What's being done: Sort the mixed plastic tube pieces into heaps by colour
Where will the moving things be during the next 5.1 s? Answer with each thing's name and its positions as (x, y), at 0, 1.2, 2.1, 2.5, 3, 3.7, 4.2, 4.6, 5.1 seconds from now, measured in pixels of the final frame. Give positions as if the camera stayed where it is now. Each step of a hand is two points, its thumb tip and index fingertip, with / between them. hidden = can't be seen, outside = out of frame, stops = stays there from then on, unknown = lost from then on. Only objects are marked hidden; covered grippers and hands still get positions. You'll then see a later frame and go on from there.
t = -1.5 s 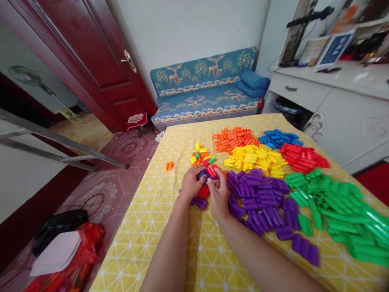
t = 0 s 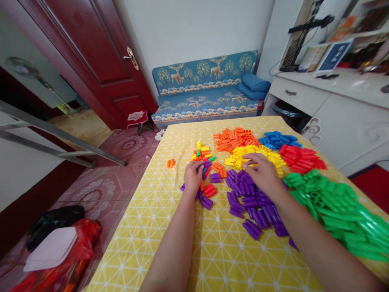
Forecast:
red tube piece: (210, 191) (210, 191) (203, 179) (207, 175) (206, 177) (212, 165) (292, 137) (296, 146) hidden
right hand: (247, 164)/(244, 157) (213, 197)/(208, 180) (204, 183)/(204, 176) (209, 179)/(206, 176) (208, 178)/(206, 174) (216, 164)/(217, 161) (287, 138)/(294, 135) (290, 148)/(296, 144) (224, 169)/(214, 162)

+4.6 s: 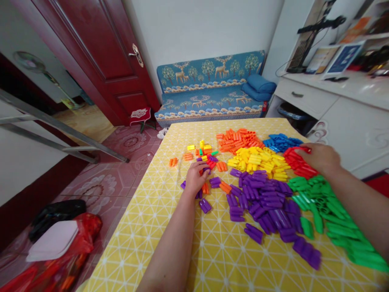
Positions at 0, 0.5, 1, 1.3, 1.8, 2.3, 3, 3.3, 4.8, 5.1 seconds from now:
orange tube piece: (222, 166) (222, 166) (217, 171) (227, 133) hidden hidden hidden hidden hidden hidden
orange tube piece: (225, 187) (225, 187) (225, 187) (225, 187) (223, 186) (215, 170) (214, 172) (214, 172) (220, 169) (231, 168)
right hand: (295, 152)/(301, 148) (227, 170)/(218, 162) (219, 173)/(215, 169) (227, 150)/(225, 143) (224, 189)/(221, 183) (214, 174)/(216, 167) (215, 175)/(216, 168) (215, 175)/(216, 168) (222, 170)/(219, 166) (233, 168)/(229, 165)

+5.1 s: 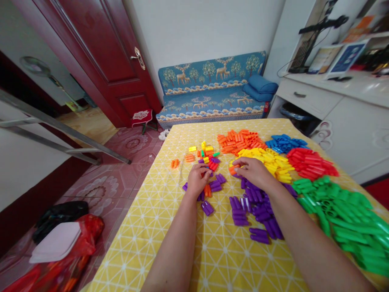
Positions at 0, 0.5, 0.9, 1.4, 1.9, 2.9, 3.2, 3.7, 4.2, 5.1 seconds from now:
purple tube piece: (215, 186) (215, 186) (214, 188) (216, 192) (253, 184) hidden hidden hidden hidden hidden
purple tube piece: (221, 178) (221, 178) (221, 178) (221, 178) (221, 178) (224, 188) (225, 191) (261, 183) hidden hidden
purple tube piece: (207, 208) (207, 208) (207, 208) (207, 208) (207, 208) (207, 208) (207, 208) (207, 208) (207, 208) (210, 188)
orange tube piece: (207, 191) (207, 191) (207, 191) (207, 191) (207, 191) (207, 191) (207, 191) (207, 191) (207, 191) (211, 182)
right hand: (235, 170)/(232, 167) (229, 165)/(226, 158) (214, 194)/(210, 185) (213, 198)/(213, 188) (248, 188)/(249, 180) (225, 193)/(217, 189) (227, 192)/(219, 192) (258, 183)/(252, 180) (207, 209)/(208, 183) (211, 189)/(211, 171)

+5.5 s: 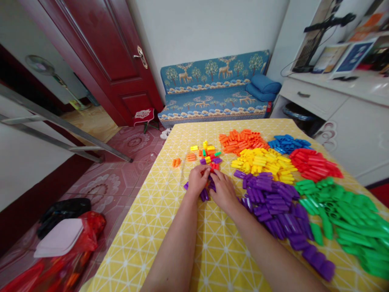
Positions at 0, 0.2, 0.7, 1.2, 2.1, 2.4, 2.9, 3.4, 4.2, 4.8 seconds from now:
purple tube piece: (212, 186) (212, 186) (213, 183) (214, 184) (218, 183) (245, 179) (259, 187) hidden hidden hidden
right hand: (213, 188)/(209, 174) (212, 188)/(209, 176) (215, 186)/(210, 178) (214, 186)/(213, 179) (218, 187)/(215, 180) (244, 183)/(240, 176) (259, 188)/(254, 185) (216, 195)/(214, 174) (222, 197)/(218, 190) (226, 198)/(216, 190)

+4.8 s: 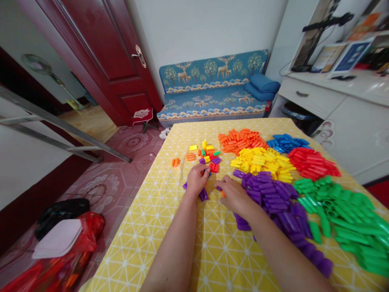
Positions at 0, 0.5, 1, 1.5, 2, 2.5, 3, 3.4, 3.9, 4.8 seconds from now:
purple tube piece: (219, 189) (216, 179) (217, 179) (218, 180) (221, 179) (222, 177) (267, 169) (267, 170) hidden hidden
orange tube piece: (222, 195) (218, 185) (220, 185) (218, 190) stops
blue tube piece: hidden (206, 172) (208, 172) (210, 174) (213, 179) stops
right hand: (226, 197)/(215, 189) (217, 189)/(211, 176) (218, 185)/(212, 177) (219, 183)/(214, 178) (219, 181)/(215, 177) (220, 178)/(217, 175) (259, 169)/(260, 169) (261, 169)/(262, 170) (241, 170)/(239, 167) (215, 185)/(211, 176)

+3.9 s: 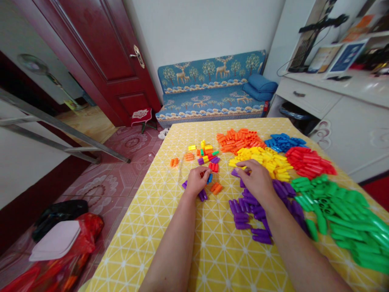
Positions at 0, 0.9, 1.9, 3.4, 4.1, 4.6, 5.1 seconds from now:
blue tube piece: (210, 178) (211, 180) (210, 182) (227, 168) (252, 165) (280, 145) (271, 139)
right hand: (239, 169)/(237, 167) (213, 184)/(209, 175) (213, 188)/(209, 178) (233, 168)/(234, 165) (257, 163)/(257, 161) (284, 140)/(285, 140) (266, 138)/(268, 136)

